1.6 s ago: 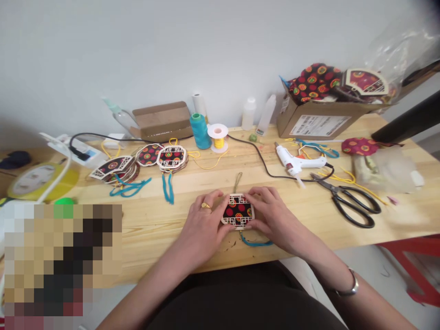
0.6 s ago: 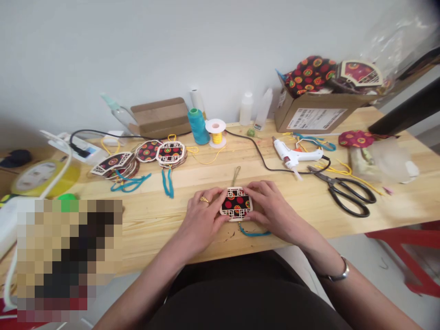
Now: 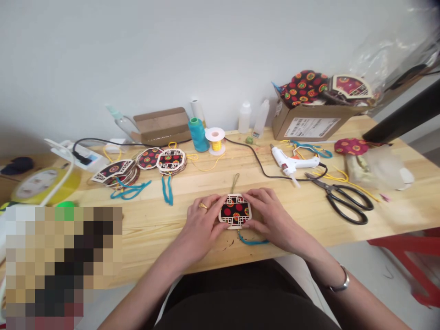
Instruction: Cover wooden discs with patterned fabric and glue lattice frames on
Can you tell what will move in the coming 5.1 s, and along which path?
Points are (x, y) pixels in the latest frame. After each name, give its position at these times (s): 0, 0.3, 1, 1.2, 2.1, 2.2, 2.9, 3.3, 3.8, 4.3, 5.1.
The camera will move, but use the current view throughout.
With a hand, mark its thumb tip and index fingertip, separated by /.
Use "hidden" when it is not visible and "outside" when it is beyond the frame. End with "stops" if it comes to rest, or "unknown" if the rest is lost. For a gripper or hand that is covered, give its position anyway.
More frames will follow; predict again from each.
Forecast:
wooden lattice frame: (234, 211) (234, 211) (235, 211) (235, 211) (235, 212) (235, 212) (239, 215) (244, 217) (244, 217) (241, 217) (237, 213)
black patterned fabric disc with blue tassel: (234, 212) (234, 211) (235, 212) (235, 212) (235, 212) (235, 212) (239, 215) (244, 217) (244, 217) (241, 217) (237, 213)
left hand: (223, 219)/(228, 197) (222, 216)/(225, 195) (231, 232)/(225, 192) (231, 231)/(224, 192) (231, 226)/(225, 191) (232, 226)/(225, 190) (235, 231)/(228, 192) (239, 234)/(232, 196) (233, 224)/(224, 194) (232, 215)/(236, 204) (221, 206)/(223, 200)
right hand: (245, 221)/(238, 196) (247, 216)/(242, 192) (253, 222)/(250, 192) (256, 220)/(252, 192) (261, 216)/(256, 194) (261, 216)/(256, 195) (257, 208)/(252, 198) (257, 210)/(256, 221) (256, 208)/(257, 219) (255, 207)/(250, 209) (237, 229)/(234, 193)

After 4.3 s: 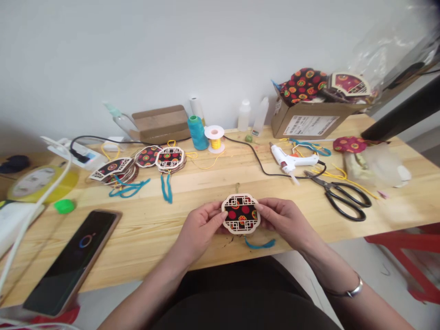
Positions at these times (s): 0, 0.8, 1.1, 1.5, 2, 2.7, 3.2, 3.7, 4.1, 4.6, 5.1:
wooden lattice frame: (241, 214) (237, 210) (237, 208) (246, 219) (233, 254) (195, 206) (197, 204) (199, 202) (196, 196) (197, 196) (208, 206)
white hot glue gun: (288, 161) (288, 161) (288, 161) (288, 161) (288, 161) (288, 161) (285, 157) (299, 184) (283, 195) (263, 202) (259, 200)
left hand: (232, 212)/(235, 201) (221, 203)/(223, 197) (210, 200)/(215, 191) (222, 233)/(222, 189) (212, 292)/(240, 218) (171, 204)/(205, 181) (177, 202)/(206, 178) (179, 197)/(208, 181) (178, 189)/(202, 180) (182, 188)/(202, 182) (198, 200)/(214, 191)
right hand: (255, 204)/(249, 206) (237, 226)/(234, 190) (239, 224)/(238, 187) (267, 214)/(238, 197) (242, 216)/(222, 253) (300, 166)/(287, 155) (298, 161)/(289, 153) (297, 188)/(295, 180) (273, 204)/(275, 194) (256, 218)/(271, 208) (252, 216)/(268, 206)

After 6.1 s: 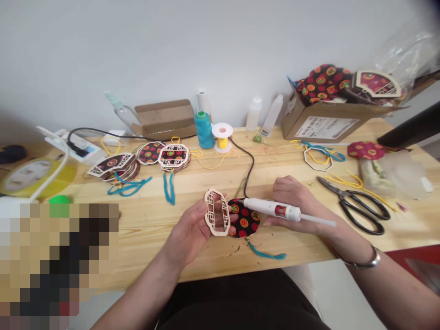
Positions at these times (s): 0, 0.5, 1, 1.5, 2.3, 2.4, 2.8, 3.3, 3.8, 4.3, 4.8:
wooden lattice frame: (217, 212) (216, 211) (211, 205) (213, 207) (214, 207) (214, 208) (214, 207) (205, 201) (209, 203) stops
white hot glue gun: (274, 209) (295, 206) (306, 225) (306, 226) (302, 221) (301, 222) (307, 235) (304, 240) (271, 240) (266, 242) (287, 244)
left hand: (208, 205)/(224, 197) (206, 204)/(222, 195) (202, 200)/(216, 190) (205, 203)/(218, 191) (209, 202)/(218, 192) (208, 202)/(218, 192) (208, 203)/(218, 194) (200, 197)/(209, 189) (205, 198)/(210, 192) stops
right hand: (263, 223)/(281, 214) (282, 215)/(293, 209) (294, 241)/(301, 231) (294, 239)/(312, 233) (290, 232)/(311, 229) (291, 234)/(311, 230) (294, 250)/(315, 242) (288, 254)/(308, 245) (261, 255)/(278, 238) (257, 259)/(272, 240) (275, 264)/(295, 247)

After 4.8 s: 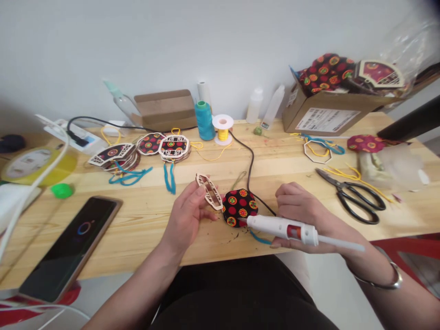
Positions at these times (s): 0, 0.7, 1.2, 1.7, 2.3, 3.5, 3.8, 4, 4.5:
wooden lattice frame: (209, 192) (210, 191) (209, 191) (229, 205) (240, 210) (243, 208) (243, 208) (244, 208) (241, 208)
white hot glue gun: (284, 229) (288, 236) (301, 231) (307, 184) (298, 161) (298, 169) stops
left hand: (205, 186)/(212, 180) (206, 187)/(212, 180) (205, 187)/(211, 179) (239, 222)/(223, 182) (242, 222)/(234, 189) (245, 221)/(245, 187) (245, 221)/(245, 187) (247, 220)/(247, 185) (234, 231)/(226, 189)
right hand: (271, 247)/(291, 232) (276, 252)/(295, 237) (288, 244)/(306, 235) (304, 182)/(312, 185) (297, 170)/(296, 160) (284, 202)/(273, 196) (272, 211)/(263, 198) (258, 221)/(253, 193) (256, 222)/(252, 185)

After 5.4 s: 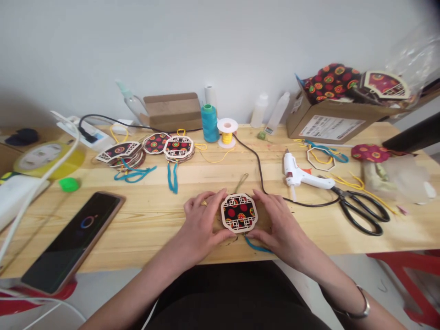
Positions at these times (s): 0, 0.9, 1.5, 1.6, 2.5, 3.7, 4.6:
right hand: (251, 230)/(253, 193) (250, 227)/(252, 196) (251, 225)/(251, 195) (250, 226)/(252, 195) (246, 228)/(242, 201) (259, 216)/(253, 197) (249, 223)/(243, 201)

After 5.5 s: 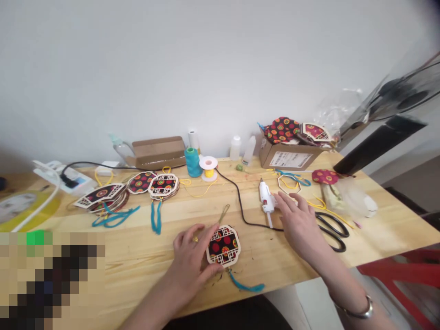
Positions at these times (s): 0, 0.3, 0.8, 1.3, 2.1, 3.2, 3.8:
wooden lattice frame: (223, 247) (223, 245) (223, 246) (223, 246) (222, 247) (225, 248) (232, 260)
black patterned fabric disc with blue tassel: (223, 247) (223, 245) (223, 246) (222, 247) (221, 247) (225, 248) (232, 261)
left hand: (215, 259)/(218, 228) (213, 258)/(217, 228) (218, 259)/(219, 226) (218, 261)/(220, 226) (221, 262)/(218, 227) (219, 263)/(221, 231) (229, 260)/(227, 233)
right hand: (286, 213)/(274, 195) (276, 196)/(265, 189) (245, 233)/(241, 223) (230, 238)/(231, 235) (227, 231)/(235, 239) (228, 232)/(232, 243) (239, 245)/(240, 250)

